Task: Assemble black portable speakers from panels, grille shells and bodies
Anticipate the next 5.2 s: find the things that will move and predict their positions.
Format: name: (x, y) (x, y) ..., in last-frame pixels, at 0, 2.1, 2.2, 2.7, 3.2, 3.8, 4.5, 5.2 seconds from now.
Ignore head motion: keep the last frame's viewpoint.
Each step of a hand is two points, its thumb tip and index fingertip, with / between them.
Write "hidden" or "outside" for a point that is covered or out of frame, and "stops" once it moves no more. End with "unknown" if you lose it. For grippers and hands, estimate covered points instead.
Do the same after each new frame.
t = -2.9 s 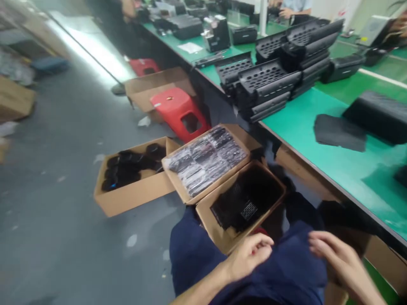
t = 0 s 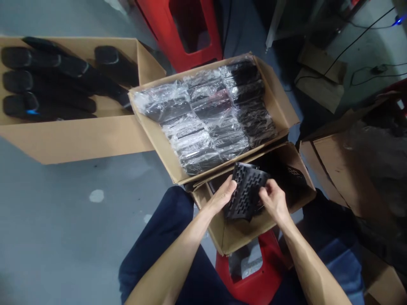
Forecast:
stack of black grille shells: (247, 191) (208, 205) (211, 201) (215, 184) (218, 183) (219, 185) (225, 186) (230, 187)
right hand: (263, 187)/(266, 189) (228, 207)/(226, 199) (234, 210)/(230, 211) (275, 182)/(268, 177) (274, 172)/(272, 164) (279, 188)/(275, 185) (286, 187)/(279, 183) (286, 184)/(277, 181)

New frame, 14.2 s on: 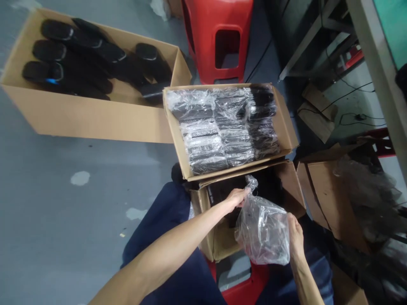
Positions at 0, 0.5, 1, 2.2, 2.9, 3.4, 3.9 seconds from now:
bunch of clear plastic bags: (263, 230) (224, 227) (226, 213) (235, 218) (233, 241) (252, 230) (238, 226)
clear plastic bag: hidden (250, 185) (273, 205) (287, 225) (263, 212) hidden hidden
left hand: (254, 183)/(249, 196) (242, 216)/(238, 214) (246, 213)/(243, 209) (265, 232)/(264, 207) (273, 206)/(260, 219) (272, 205)/(269, 209) (258, 239)/(249, 236)
right hand: (288, 213)/(282, 222) (251, 183)/(252, 183) (289, 218)/(290, 219) (308, 238)/(314, 241) (280, 225)/(278, 227) (267, 249)/(265, 260) (252, 243)/(251, 249)

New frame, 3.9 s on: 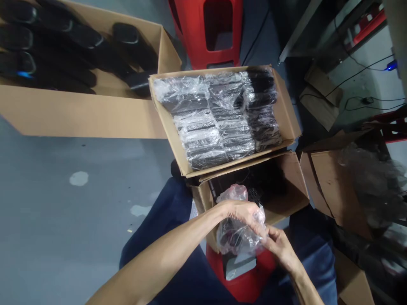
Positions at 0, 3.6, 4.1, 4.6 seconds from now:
bunch of clear plastic bags: (240, 224) (227, 183) (236, 188) (230, 174)
plastic bag with black part: hidden (273, 190) (273, 201) hidden
left hand: (262, 236)/(252, 233) (248, 184)/(246, 188) (259, 197)/(266, 178) (231, 158)/(222, 165)
right hand: (256, 240)/(256, 244) (290, 182)/(292, 179) (287, 209)/(287, 212) (275, 204)/(280, 196)

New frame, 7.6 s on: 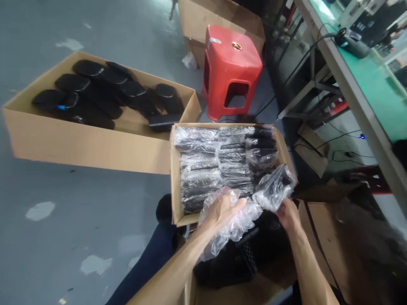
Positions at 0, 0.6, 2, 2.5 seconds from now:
bunch of clear plastic bags: (228, 222) (233, 233) (246, 247) hidden
plastic bag with black part: (275, 187) (288, 248) (288, 256) hidden
left hand: (242, 201)/(231, 211) (257, 236)/(256, 217) (273, 269)/(275, 229) unknown
right hand: (276, 193)/(275, 196) (310, 261)/(308, 263) (303, 269)/(300, 265) unknown

